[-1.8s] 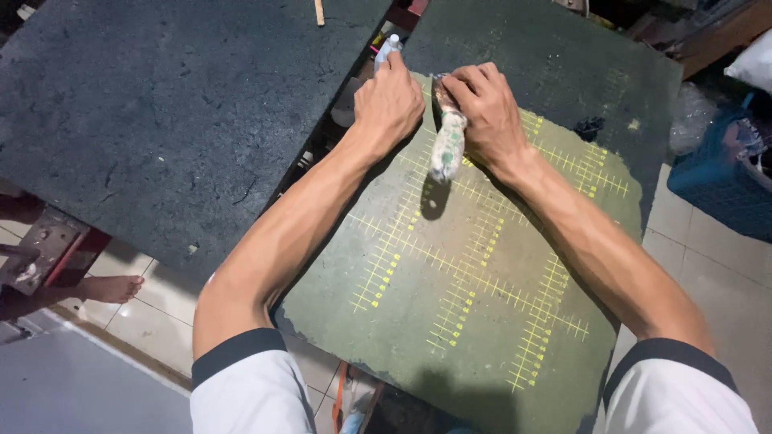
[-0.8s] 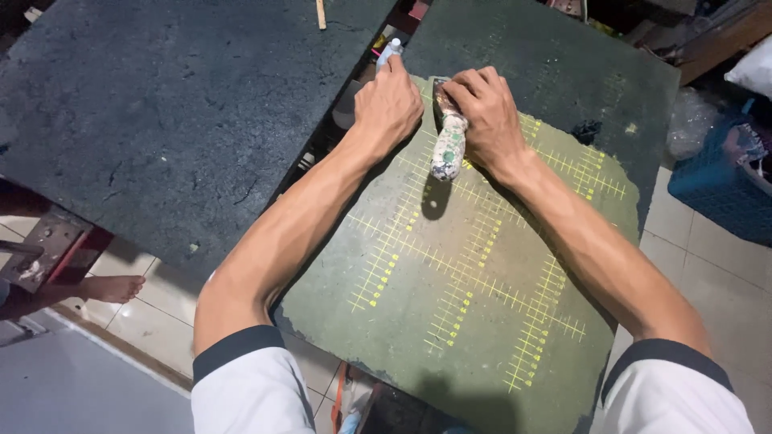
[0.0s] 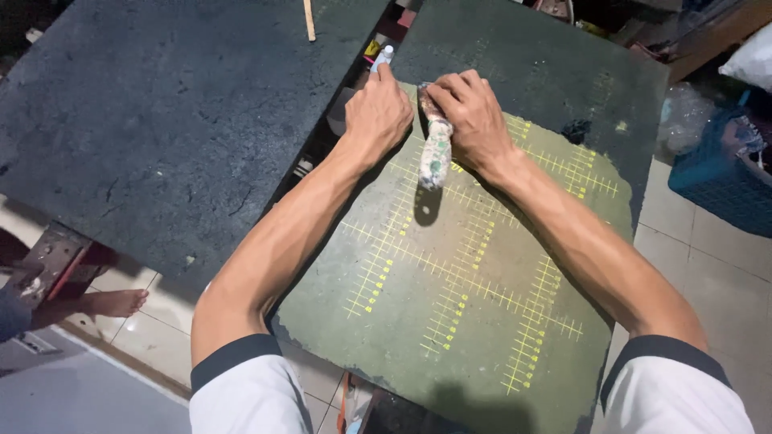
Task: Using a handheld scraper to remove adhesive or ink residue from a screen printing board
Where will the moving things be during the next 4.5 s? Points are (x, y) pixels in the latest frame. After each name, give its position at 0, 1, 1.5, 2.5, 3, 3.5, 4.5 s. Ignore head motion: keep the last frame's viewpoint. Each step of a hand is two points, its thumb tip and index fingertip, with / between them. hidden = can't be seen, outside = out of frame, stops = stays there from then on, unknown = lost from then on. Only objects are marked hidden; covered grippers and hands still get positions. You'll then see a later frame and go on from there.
left hand: (397, 88)/(383, 65) (400, 88)/(384, 68) (397, 87)/(382, 66) (404, 87)/(403, 65) (404, 84)/(405, 66) (403, 83)/(407, 80) (403, 83)/(411, 66)

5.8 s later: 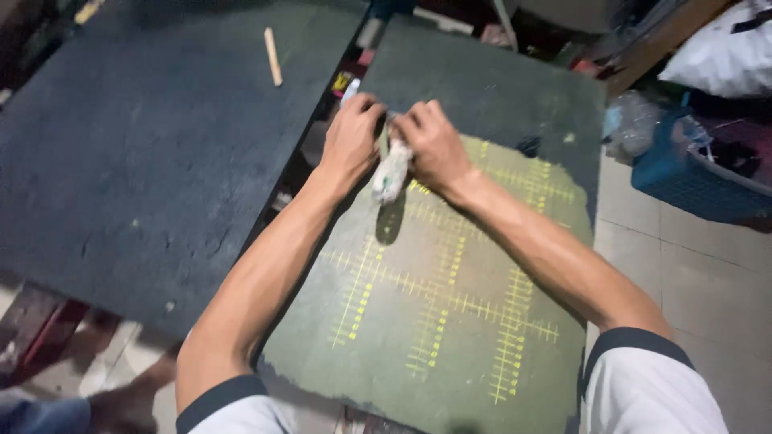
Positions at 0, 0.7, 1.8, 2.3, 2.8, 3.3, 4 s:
paint-stained scraper with white handle: (393, 163) (395, 183) (420, 174) (558, 117) (514, 221) (484, 207) (482, 194)
left hand: (390, 123)/(385, 113) (397, 141)/(409, 106) (397, 135)/(397, 132) (480, 114)/(484, 96) (489, 153)/(488, 146) (475, 172)/(470, 144) (469, 162)/(465, 159)
right hand: (402, 138)/(398, 128) (409, 130)/(404, 116) (432, 162)/(415, 141) (545, 122)/(501, 107) (512, 194)/(505, 172) (498, 181)/(489, 166) (499, 168)/(485, 154)

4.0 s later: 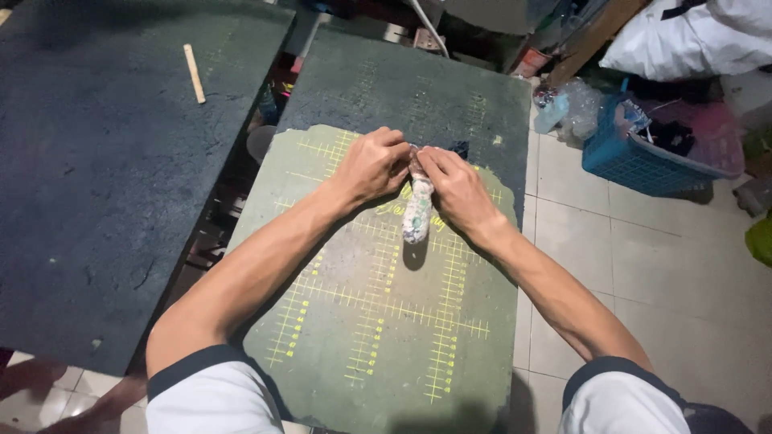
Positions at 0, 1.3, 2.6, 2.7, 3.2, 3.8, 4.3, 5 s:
left hand: (405, 169)/(401, 166) (404, 159)/(399, 165) (409, 162)/(405, 165) (410, 163)/(404, 166) (409, 163)/(405, 164) (414, 166)/(409, 167) (415, 161)/(411, 163) (418, 168)/(418, 169)

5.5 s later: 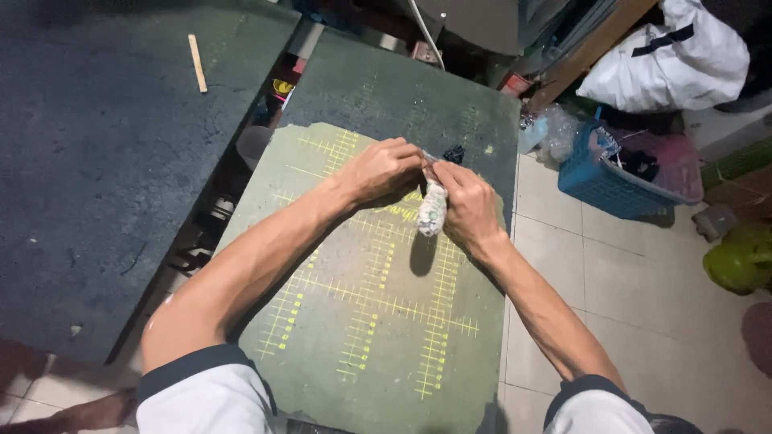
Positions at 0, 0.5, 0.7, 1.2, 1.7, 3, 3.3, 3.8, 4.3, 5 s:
left hand: (420, 176)/(418, 174) (420, 176)/(421, 176) (423, 178)/(422, 176) (421, 178)/(421, 175) (397, 162)/(410, 140) (392, 148)/(398, 140) (390, 146)/(398, 138) (389, 147)/(399, 140) (388, 146)/(397, 139) (384, 142)/(391, 127)
right hand: (440, 187)/(432, 168) (440, 185)/(433, 168) (438, 187)/(432, 171) (439, 189)/(434, 170) (425, 184)/(420, 169) (409, 168)/(406, 153) (409, 171)/(407, 156) (409, 171)/(405, 157) (407, 174)/(403, 158) (404, 170)/(401, 150)

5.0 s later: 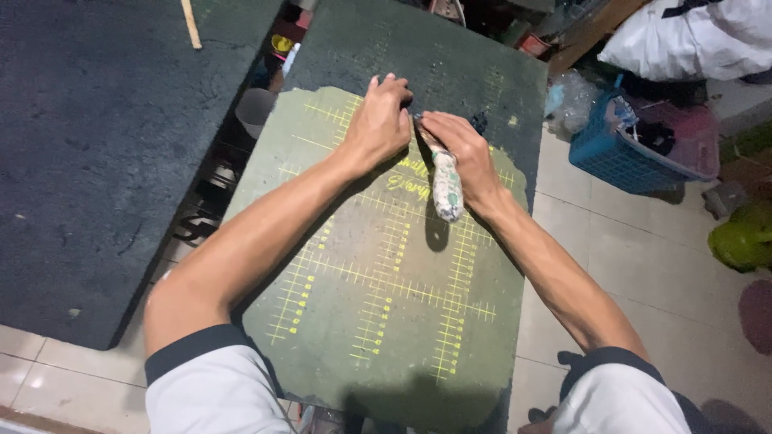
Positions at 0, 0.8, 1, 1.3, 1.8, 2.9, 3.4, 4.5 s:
left hand: (400, 110)/(408, 93) (397, 112)/(411, 99) (394, 107)/(413, 98) (387, 103)/(414, 93) (390, 105)/(414, 97) (386, 106)/(412, 93) (386, 107)/(413, 95) (381, 104)/(405, 73)

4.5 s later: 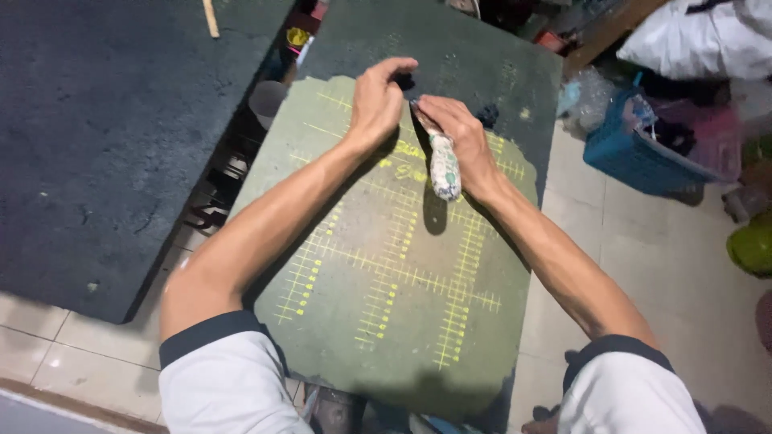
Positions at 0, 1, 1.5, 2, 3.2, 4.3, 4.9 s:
paint-stained scraper with white handle: (442, 156) (441, 152) (439, 156) (456, 136) (437, 170) (427, 154) (430, 150)
left hand: (390, 93)/(415, 63) (387, 96)/(412, 59) (384, 95)/(412, 61) (389, 96)/(415, 61) (386, 91)/(413, 57) (389, 95)/(415, 59) (401, 38)/(432, 30)
right hand: (424, 129)/(419, 101) (427, 127)/(425, 104) (423, 130)/(424, 106) (431, 115)/(429, 94) (415, 130)/(415, 113) (414, 120)/(414, 102) (411, 120)/(413, 101)

